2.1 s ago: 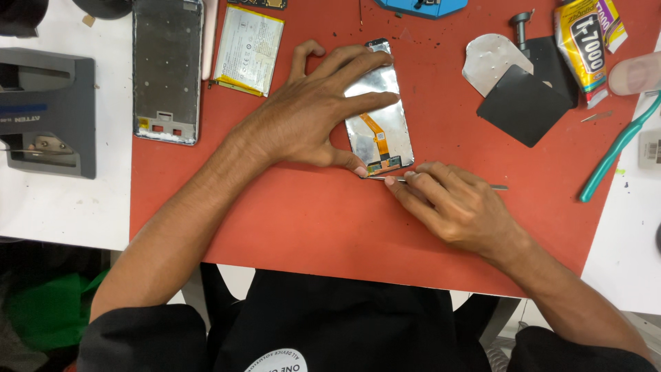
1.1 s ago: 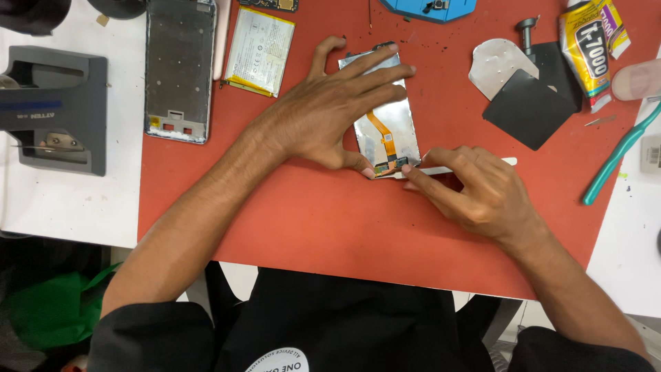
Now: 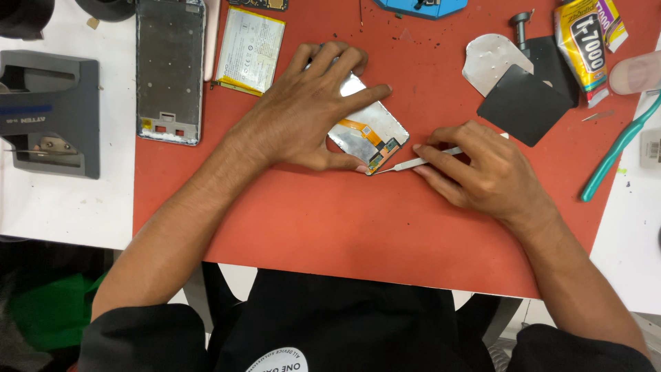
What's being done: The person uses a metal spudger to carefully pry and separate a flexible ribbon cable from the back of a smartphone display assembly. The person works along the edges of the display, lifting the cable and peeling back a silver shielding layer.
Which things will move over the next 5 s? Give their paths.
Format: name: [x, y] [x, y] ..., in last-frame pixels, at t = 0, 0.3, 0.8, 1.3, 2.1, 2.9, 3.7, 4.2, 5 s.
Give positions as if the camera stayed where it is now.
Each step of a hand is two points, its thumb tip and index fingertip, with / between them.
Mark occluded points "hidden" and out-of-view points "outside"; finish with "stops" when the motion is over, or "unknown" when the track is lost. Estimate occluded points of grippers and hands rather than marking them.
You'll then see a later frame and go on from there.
silver-backed phone display with orange ribbon cable: [354, 112] [353, 112] [350, 112] [349, 114] [344, 115] [339, 120] [332, 134] [338, 145] [346, 151]
metal tweezers (prying tool): [442, 155] [443, 157] [446, 155] [443, 152] [443, 155] [447, 154] [464, 161] [480, 164] [475, 164]
left hand: [365, 171]/[387, 90] [366, 171]/[385, 90] [367, 171]/[383, 91] [370, 172]/[381, 92] [370, 170]/[378, 87] [373, 167]/[378, 88] [377, 183]/[375, 110] [379, 179]/[395, 123] [403, 157]/[414, 155]
right hand: [417, 161]/[422, 147] [424, 153]/[423, 157] [423, 150]/[430, 159] [413, 160]/[421, 150] [419, 152]/[421, 156] [412, 160]/[417, 153] [422, 160]/[417, 144] [445, 151]/[452, 162] [427, 158]/[438, 163]

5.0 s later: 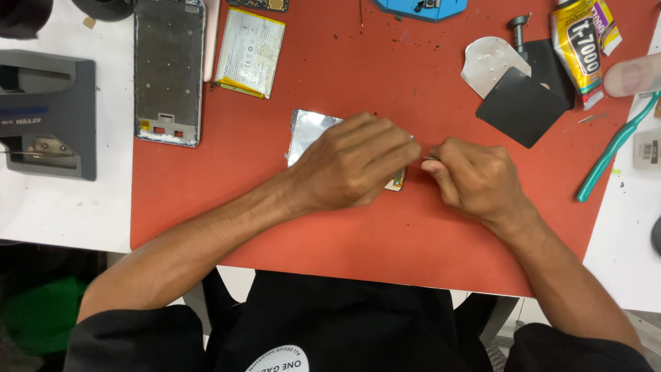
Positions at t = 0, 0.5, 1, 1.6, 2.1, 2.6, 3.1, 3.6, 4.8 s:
silver-backed phone display with orange ribbon cable: [349, 151] [349, 151] [351, 151] [369, 132] stops
metal tweezers (prying tool): [475, 165] [466, 156] [472, 151] [455, 166] [451, 178] [449, 182] stops
left hand: [407, 159]/[417, 156] [340, 56]/[338, 31] [385, 200]/[398, 139] [359, 180]/[405, 169] [363, 188]/[404, 169] [363, 189]/[403, 161] stops
right hand: [429, 160]/[438, 165] [432, 151]/[416, 136] [443, 159]/[432, 171] [419, 175]/[416, 182] [409, 185]/[410, 189] [419, 187]/[408, 192] [415, 186]/[407, 192] [404, 192]/[405, 195] [414, 188]/[407, 195]

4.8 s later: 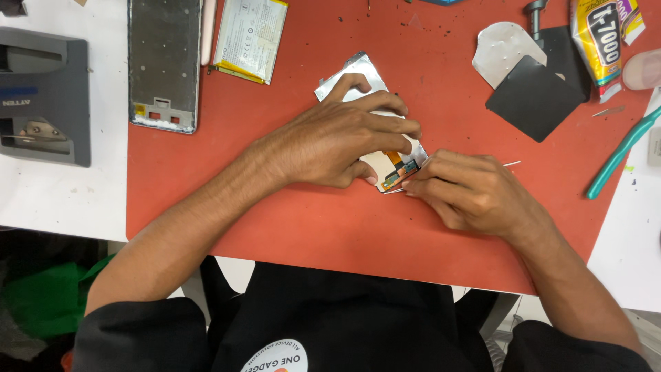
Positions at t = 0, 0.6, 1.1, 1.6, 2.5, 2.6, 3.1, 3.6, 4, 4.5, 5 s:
silver-backed phone display with orange ribbon cable: [372, 123] [372, 121] [373, 121] [364, 124] [342, 131] stops
metal tweezers (prying tool): [452, 178] [454, 178] [455, 179] [458, 178] [462, 170] [461, 169] [465, 167] [468, 172] [464, 158] stops
left hand: [367, 179]/[404, 155] [367, 179]/[406, 152] [370, 179]/[408, 152] [372, 171]/[393, 144] [377, 176]/[383, 125] [375, 178]/[385, 124] [377, 177]/[383, 125] [377, 180]/[394, 122] [379, 180]/[392, 124] [378, 179]/[403, 111] [382, 167]/[379, 132]
right hand: [419, 180]/[412, 187] [411, 181]/[416, 183] [412, 182]/[415, 183] [414, 183]/[418, 184] [413, 173]/[420, 172] [412, 175]/[419, 172] [433, 168]/[417, 172] [429, 165]/[421, 175] [426, 167]/[430, 152] [428, 164]/[440, 152] [429, 162]/[449, 154]

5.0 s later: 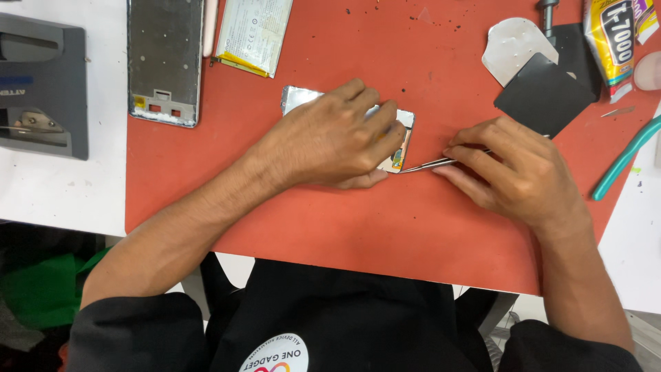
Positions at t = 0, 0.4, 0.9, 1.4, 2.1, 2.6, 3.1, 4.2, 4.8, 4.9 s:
metal tweezers (prying tool): [474, 154] [486, 146] [488, 144] [483, 145] [483, 152] [483, 157] [487, 153] [483, 152] [483, 146] [483, 144]
left hand: [385, 164]/[384, 128] [388, 130]/[384, 128] [406, 158]/[382, 124] [392, 143]/[377, 123] [391, 149]/[386, 119] stops
right hand: [434, 161]/[455, 153] [442, 156]/[457, 136] [446, 149]/[461, 135] [446, 151]/[463, 141] [445, 152]/[447, 149] [440, 158]/[442, 155] [440, 153]/[439, 157] [449, 153]/[454, 144] [455, 148]/[459, 141] [450, 148]/[460, 139]

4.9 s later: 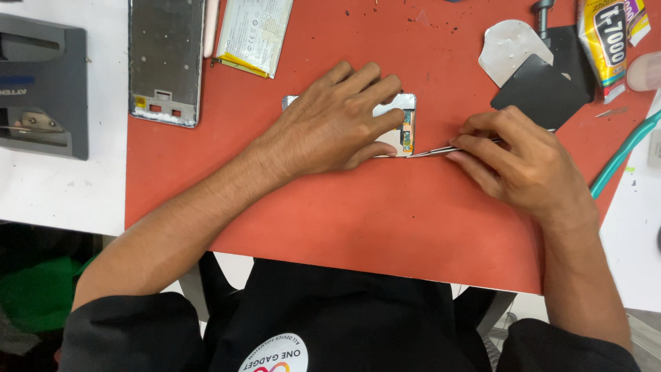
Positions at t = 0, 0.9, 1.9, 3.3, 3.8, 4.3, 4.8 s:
metal tweezers (prying tool): [481, 144] [482, 149] [484, 148] [481, 146] [479, 151] [473, 156] [469, 156]
left hand: [387, 149]/[381, 119] [389, 151]/[383, 121] [388, 146]/[382, 123] [383, 151]/[383, 109] [384, 150]/[386, 107] stops
right hand: [449, 147]/[459, 139] [450, 149]/[472, 148] [456, 149]/[473, 152] [435, 154]/[452, 129] [441, 154]/[453, 148] [439, 154]/[450, 153] [442, 151]/[449, 152]

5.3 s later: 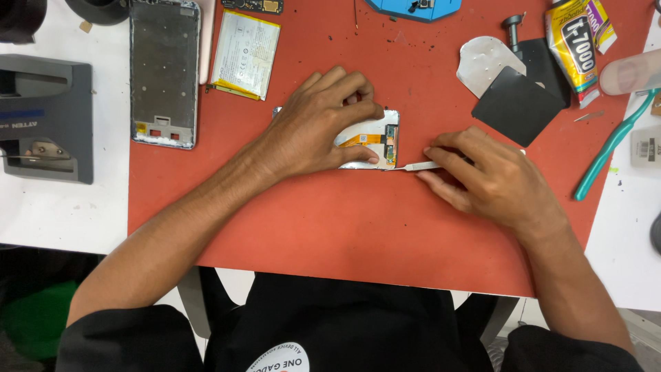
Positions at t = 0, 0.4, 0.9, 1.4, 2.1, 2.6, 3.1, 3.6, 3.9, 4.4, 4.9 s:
metal tweezers (prying tool): [454, 161] [454, 165] [454, 164] [454, 163] [455, 164] [455, 163] [453, 163] [453, 163] [450, 163] [450, 165] [448, 175]
left hand: [376, 162]/[377, 118] [376, 162]/[376, 118] [376, 162]/[376, 119] [375, 162]/[376, 119] [376, 163]/[377, 118] [377, 163]/[377, 119] [375, 163]/[377, 118] [376, 163]/[376, 120] [375, 163]/[377, 122] [374, 164]/[375, 121] [387, 169]/[369, 123]
right hand: [419, 168]/[431, 151] [425, 165]/[431, 160] [426, 163]/[432, 164] [425, 167]/[433, 161] [427, 168]/[434, 156] [426, 168]/[433, 156] [425, 166]/[434, 158] [423, 169]/[431, 148] [435, 154]/[450, 171] [434, 157]/[448, 170] [444, 159]/[456, 185]

